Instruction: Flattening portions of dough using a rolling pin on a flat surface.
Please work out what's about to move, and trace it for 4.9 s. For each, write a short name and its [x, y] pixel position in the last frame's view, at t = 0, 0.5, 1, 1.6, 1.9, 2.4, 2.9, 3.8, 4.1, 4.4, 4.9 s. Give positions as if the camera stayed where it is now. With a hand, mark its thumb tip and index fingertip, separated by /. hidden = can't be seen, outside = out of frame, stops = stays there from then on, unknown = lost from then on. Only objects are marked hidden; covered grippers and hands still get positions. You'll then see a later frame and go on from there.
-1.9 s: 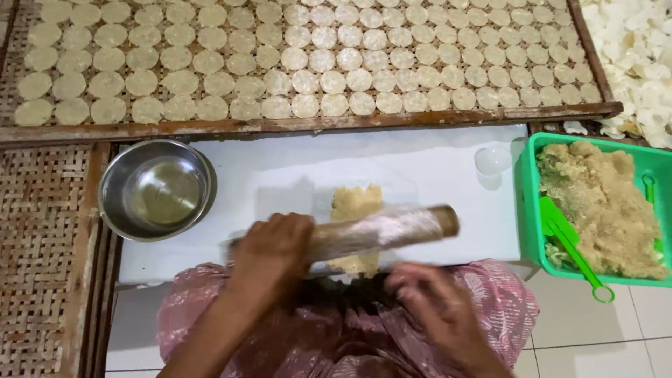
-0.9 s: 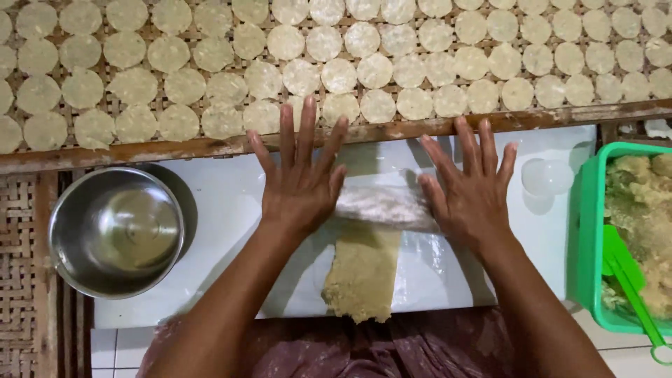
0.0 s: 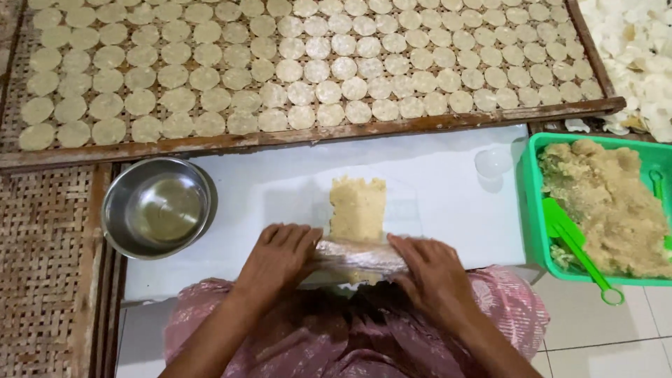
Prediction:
plastic-wrapped wooden rolling pin: [354, 258] [353, 237] [355, 212] [359, 208] [356, 234] [354, 214] [356, 188] [361, 161] [363, 156] [362, 150] [361, 165]
left hand: [315, 263]/[316, 229] [329, 231]/[317, 190] [327, 186]/[321, 149] [327, 175]/[327, 138] [340, 236]/[321, 204] [335, 229]/[323, 189] [335, 171]/[329, 133] [332, 132]/[332, 95] [334, 121]/[333, 86] [334, 109]/[329, 75] [337, 147]/[334, 110]
right hand: [393, 273]/[392, 233] [383, 242]/[393, 206] [389, 193]/[390, 164] [389, 184]/[389, 161] [387, 235]/[391, 200] [383, 234]/[386, 192] [386, 174]/[388, 145] [385, 132]/[390, 103] [384, 121]/[390, 93] [388, 108]/[390, 81] [383, 138]/[391, 104]

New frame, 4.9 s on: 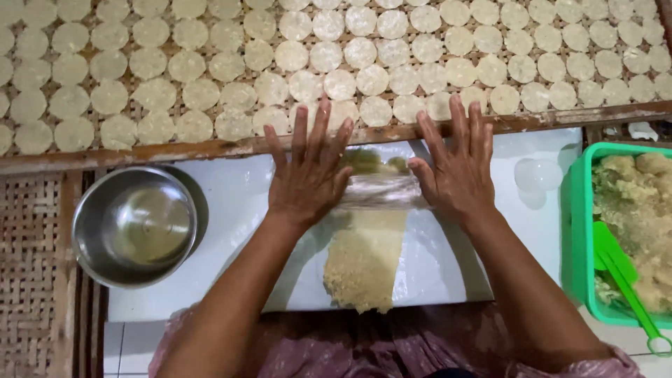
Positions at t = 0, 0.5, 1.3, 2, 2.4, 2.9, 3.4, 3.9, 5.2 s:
plastic-wrapped wooden rolling pin: [378, 192] [369, 216] [357, 278] [358, 231] [363, 245] [366, 255] [355, 285] [361, 238] [352, 267]
left hand: [349, 166]/[347, 122] [349, 212]/[327, 176] [325, 285]/[320, 242] [327, 213]/[325, 168] [334, 227]/[321, 186] [326, 261]/[322, 229] [334, 289]/[314, 235] [328, 204]/[323, 161] [325, 265]/[302, 227]
right hand: [408, 159]/[421, 114] [406, 210]/[426, 167] [406, 304]/[406, 260] [404, 203]/[399, 170] [400, 230]/[402, 196] [410, 280]/[412, 236] [392, 298]/[406, 256] [411, 206]/[404, 173] [391, 280]/[411, 239]

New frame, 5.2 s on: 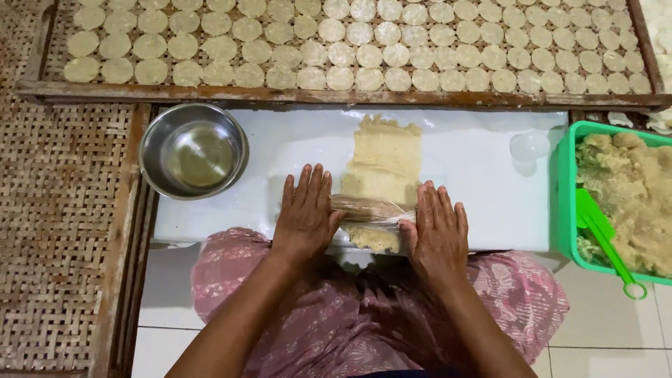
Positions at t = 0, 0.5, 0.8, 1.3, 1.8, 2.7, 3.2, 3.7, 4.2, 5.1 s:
plastic-wrapped wooden rolling pin: [368, 210] [367, 222] [372, 200] [375, 156] [374, 207] [387, 165] [390, 149] [390, 136] [387, 153] [372, 224]
left hand: [343, 210]/[327, 173] [343, 232]/[327, 192] [351, 187]/[332, 151] [358, 114]/[353, 74] [349, 209]/[334, 175] [372, 146]/[363, 103] [369, 118]/[366, 80] [378, 95]/[367, 61] [371, 134]/[360, 93] [352, 230]/[339, 193]
right hand: [400, 222]/[420, 187] [391, 247]/[423, 208] [403, 195]/[418, 162] [404, 126]/[419, 92] [389, 224]/[411, 182] [419, 153]/[428, 121] [425, 123]/[435, 91] [422, 102]/[432, 71] [412, 136]/[428, 101] [400, 247]/[411, 204]

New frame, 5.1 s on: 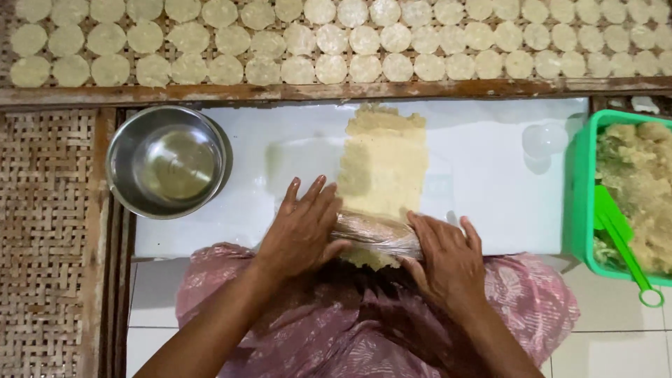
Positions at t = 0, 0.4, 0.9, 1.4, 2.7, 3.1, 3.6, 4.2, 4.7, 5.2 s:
plastic-wrapped wooden rolling pin: [373, 233] [375, 207] [380, 171] [372, 219] [385, 149] [385, 165] [381, 169] [377, 177] [375, 186] [377, 204]
left hand: [351, 242]/[335, 200] [360, 203]/[348, 148] [358, 119]/[352, 72] [340, 234]/[336, 195] [372, 121]/[371, 70] [367, 144]/[357, 101] [367, 155]/[355, 108] [367, 171]/[343, 130] [364, 198]/[340, 151] [360, 151]/[354, 109]
right hand: [403, 256]/[414, 210] [409, 197]/[413, 164] [415, 132]/[425, 94] [398, 241]/[405, 200] [415, 116]/[424, 77] [421, 138]/[421, 103] [424, 149]/[423, 112] [421, 163]/[424, 130] [413, 194]/[426, 158] [422, 166]/[431, 131]

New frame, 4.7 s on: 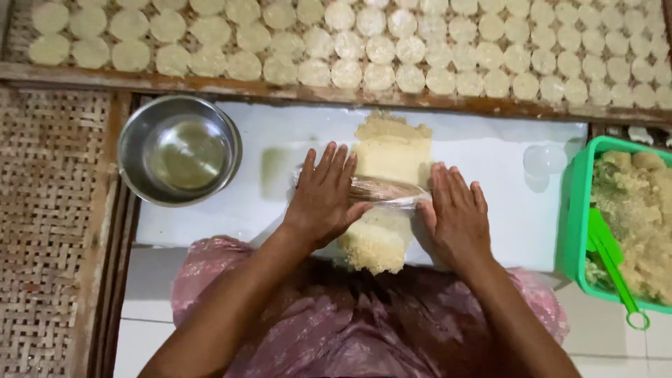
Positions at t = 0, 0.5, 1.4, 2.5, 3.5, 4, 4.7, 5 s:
plastic-wrapped wooden rolling pin: [384, 192] [384, 210] [387, 227] [386, 232] [382, 200] [385, 209] [393, 200] [395, 165]
left hand: [373, 204]/[353, 156] [372, 157]/[369, 116] [357, 190]/[361, 151] [355, 207]/[358, 167] [355, 150]/[365, 109] [361, 174]/[350, 128] [355, 214]/[347, 179] [376, 156]/[371, 102]
right hand: [420, 203]/[435, 168] [431, 177]/[442, 143] [425, 204]/[430, 171] [422, 222]/[432, 186] [424, 163]/[434, 132] [421, 192]/[430, 159] [430, 227]/[431, 184] [430, 159]/[447, 122]

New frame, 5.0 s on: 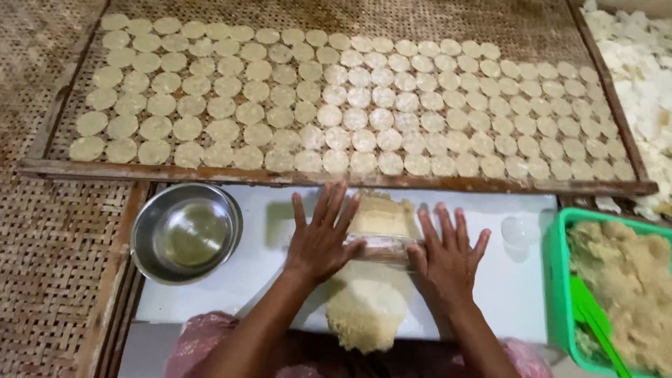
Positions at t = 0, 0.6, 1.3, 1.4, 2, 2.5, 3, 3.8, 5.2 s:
plastic-wrapped wooden rolling pin: [380, 249] [381, 213] [379, 215] [379, 222] [379, 257] [378, 256] [374, 295] [379, 227] [374, 229]
left hand: [364, 241]/[355, 196] [358, 169]/[372, 142] [370, 173]/[385, 151] [369, 192]/[383, 172] [363, 206]/[375, 178] [360, 231]/[354, 195] [356, 297]/[341, 260] [366, 177]/[372, 146] [355, 216]/[346, 177]
right hand: [411, 243]/[422, 211] [409, 177]/[422, 147] [403, 179]/[419, 147] [405, 200]/[420, 168] [409, 211]/[423, 177] [406, 232]/[413, 203] [406, 301]/[421, 265] [402, 200]/[416, 170] [410, 220]/[417, 190]

